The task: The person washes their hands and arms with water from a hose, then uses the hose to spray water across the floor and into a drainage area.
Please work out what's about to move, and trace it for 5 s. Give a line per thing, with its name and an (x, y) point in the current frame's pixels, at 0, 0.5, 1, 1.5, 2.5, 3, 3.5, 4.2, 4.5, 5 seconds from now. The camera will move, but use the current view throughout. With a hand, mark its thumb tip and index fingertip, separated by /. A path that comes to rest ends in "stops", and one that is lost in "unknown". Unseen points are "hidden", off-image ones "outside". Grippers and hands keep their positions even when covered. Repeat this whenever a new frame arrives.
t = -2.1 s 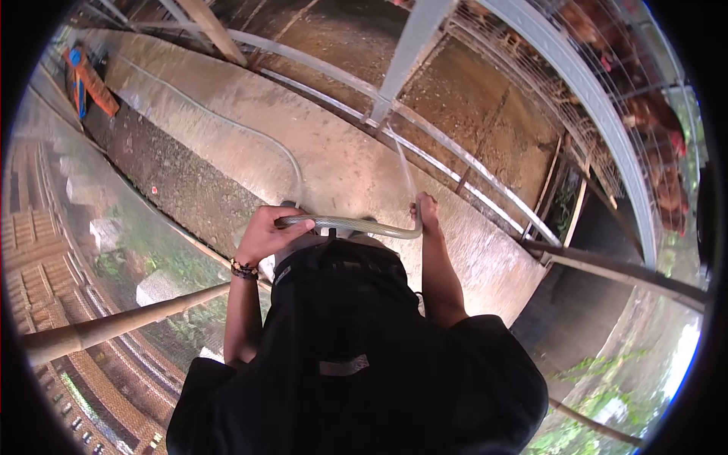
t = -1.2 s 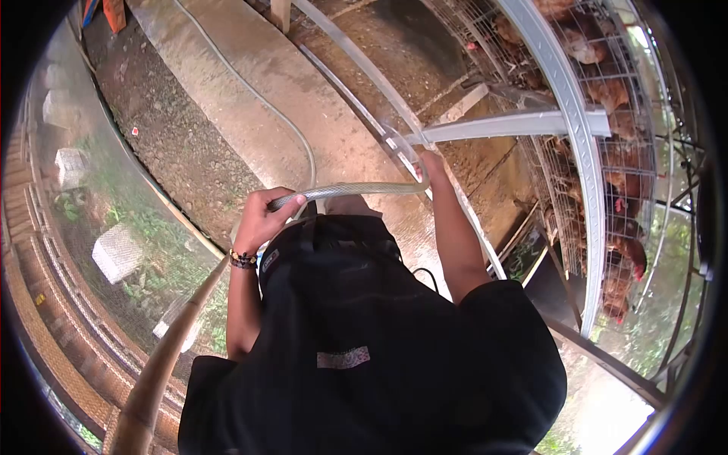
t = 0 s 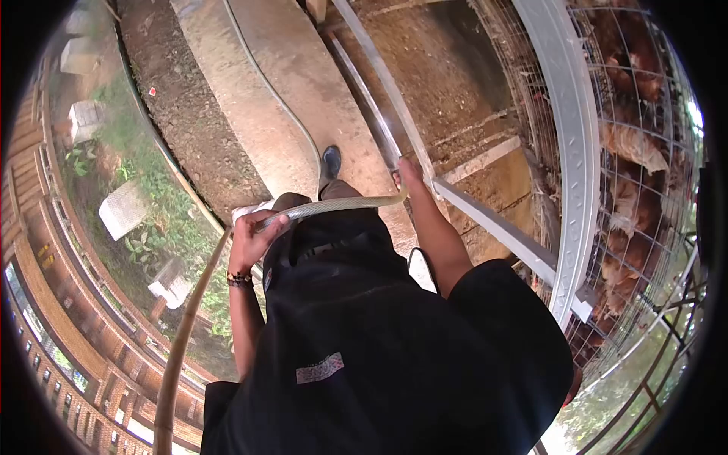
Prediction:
pale green braided water hose: (341, 204) (313, 192) (234, 157) (192, 120) (155, 7) outside outside outside stops
left hand: (284, 218)/(282, 219) (241, 218)/(241, 215) (161, 182)/(166, 183) (126, 142)/(130, 145) (103, 15)/(105, 18) unknown
right hand: (400, 158)/(399, 164) (372, 121)/(374, 126) (308, 89)/(313, 93) (274, 55)/(278, 61) outside outside outside outside stops

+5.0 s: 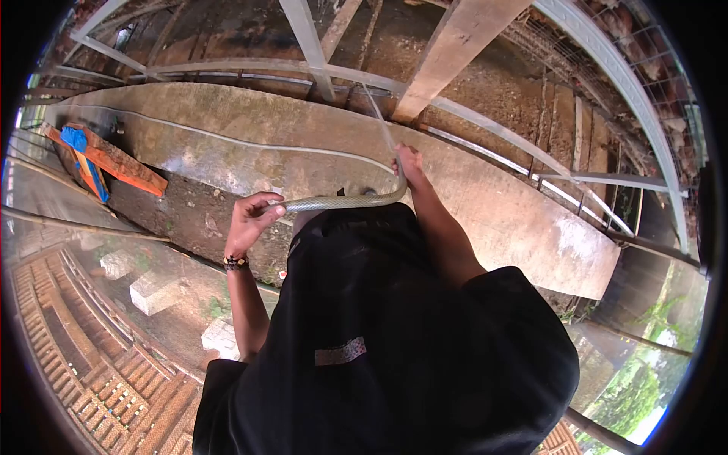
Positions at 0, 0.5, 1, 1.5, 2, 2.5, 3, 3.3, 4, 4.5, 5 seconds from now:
pale green braided water hose: (350, 201) (354, 205) (369, 219) (367, 215) (335, 206) (239, 191) (207, 186) (191, 170) (163, 167) (180, 166) (220, 192)
left hand: (282, 209)/(282, 200) (291, 210)/(290, 201) (310, 219)/(307, 213) (305, 221)/(300, 216) (267, 220)/(263, 218) (185, 221)/(186, 218) (159, 220)/(162, 221) (146, 198)/(150, 203) (120, 177)/(124, 182) (141, 174)/(143, 179) (190, 190)/(189, 188)
right hand: (396, 144)/(395, 148) (393, 146)/(390, 153) (398, 154)/(398, 157) (390, 148)/(391, 151) (371, 141)/(369, 143) (282, 121)/(285, 127) (252, 119)/(253, 121) (242, 110)/(243, 115) (218, 114)/(219, 119) (227, 120)/(228, 121) (261, 147)/(263, 145)

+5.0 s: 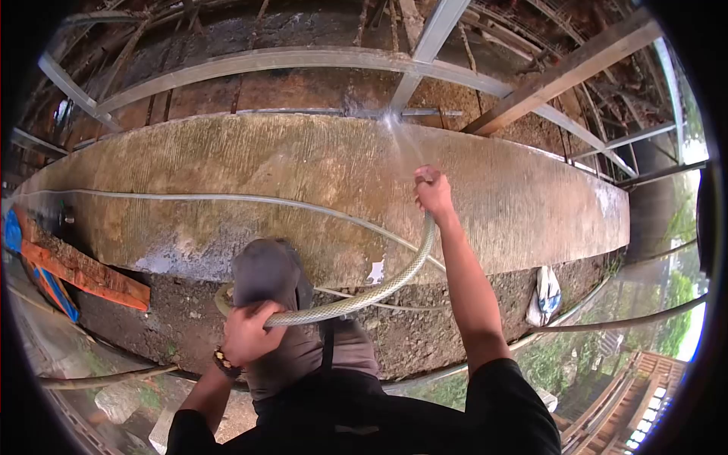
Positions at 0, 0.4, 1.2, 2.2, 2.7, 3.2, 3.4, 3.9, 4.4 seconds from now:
pale green braided water hose: (375, 296) (368, 320) (368, 348) (370, 354) (352, 360) (333, 347) (318, 343) (237, 327) (196, 315)
left hand: (288, 319)/(282, 314) (279, 339)/(274, 344) (271, 342)/(268, 349) (267, 354)/(263, 360) (256, 381)/(251, 386) (258, 374)/(251, 379) (243, 368)/(238, 372) (182, 343)/(178, 344) (154, 325)/(151, 325)
right hand: (419, 178)/(416, 175) (420, 188)/(417, 183) (431, 226)/(427, 220) (434, 237)/(432, 232) (403, 249)/(405, 239) (390, 218)/(392, 218) (373, 216)/(377, 218) (284, 206)/(299, 211) (230, 198)/(252, 206)

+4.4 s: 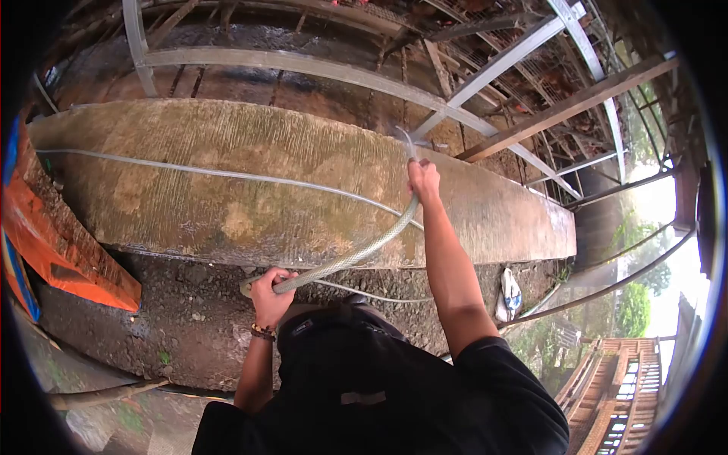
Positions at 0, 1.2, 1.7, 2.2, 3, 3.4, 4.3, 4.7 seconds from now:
pale green braided water hose: (366, 251) (343, 259) (351, 271) (363, 286) (400, 292) (409, 290) (411, 277) (426, 272)
left hand: (295, 276)/(287, 278) (273, 274)/(266, 278) (279, 283)/(273, 284) (295, 296)/(291, 289) (349, 296)/(348, 290) (359, 292)/(360, 287) (362, 285)/(364, 279) (383, 280)/(378, 276)
right hand: (412, 161)/(414, 171) (393, 164)/(395, 177) (402, 183)/(403, 185) (414, 205)/(414, 203) (441, 218)/(442, 217) (444, 221)/(447, 218) (451, 210)/(446, 211) (466, 202)/(461, 201)

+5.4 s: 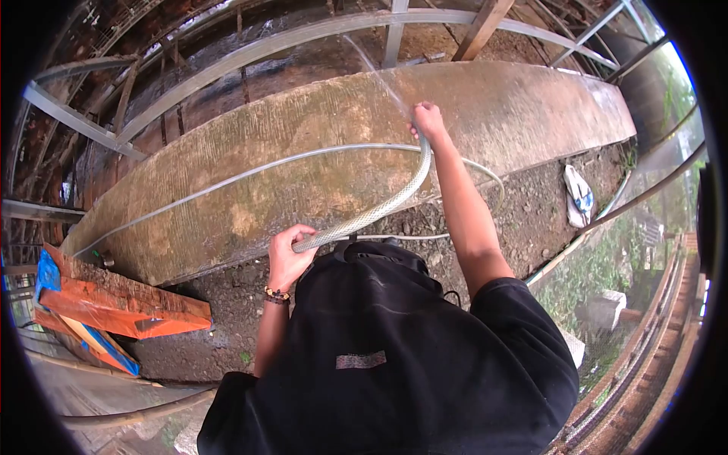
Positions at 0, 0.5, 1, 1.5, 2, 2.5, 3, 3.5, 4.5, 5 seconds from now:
pale green braided water hose: (381, 209) (382, 210) (386, 208) (384, 206) (378, 200) (320, 195) (287, 210) (273, 215) (269, 222) (268, 221)
left hand: (314, 242)/(312, 235) (321, 238)/(314, 235) (323, 240)/(317, 234) (322, 241)/(316, 234) (316, 241)/(311, 233) (274, 254)/(267, 247) (242, 264)/(237, 259) (233, 268)/(228, 265) stops
right hand: (416, 107)/(411, 110) (414, 104)/(411, 107) (416, 104)/(411, 106) (412, 95)/(408, 98) (403, 94)/(400, 100) (326, 85)/(337, 94) (292, 96)/(303, 103) (274, 96)/(284, 101) (272, 108)/(281, 114) (270, 104)/(279, 109)

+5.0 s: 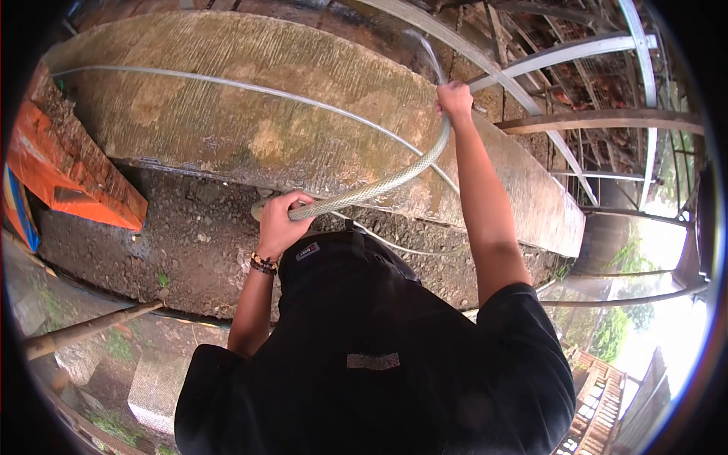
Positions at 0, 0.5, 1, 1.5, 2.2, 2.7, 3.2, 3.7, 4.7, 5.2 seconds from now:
pale green braided water hose: (389, 183) (386, 190) (390, 191) (396, 198) (413, 209) (411, 209) (402, 208) (396, 212) (388, 212) (380, 210)
left hand: (314, 212)/(310, 204) (309, 216)/(307, 207) (311, 216)/(308, 209) (330, 236)/(313, 222) (351, 244)/(329, 231) (346, 247)/(326, 233) (337, 246)/(317, 234) (331, 244)/(315, 232) (329, 241)/(313, 229) (324, 234)/(312, 222)
right hand: (442, 88)/(441, 96) (432, 100)/(430, 107) (437, 97)/(434, 102) (440, 98)/(438, 103) (445, 123)/(441, 127) (442, 125)/(439, 130) (436, 122)/(433, 127) (437, 126)/(431, 131) (431, 120)/(429, 126) (434, 125)/(432, 133)

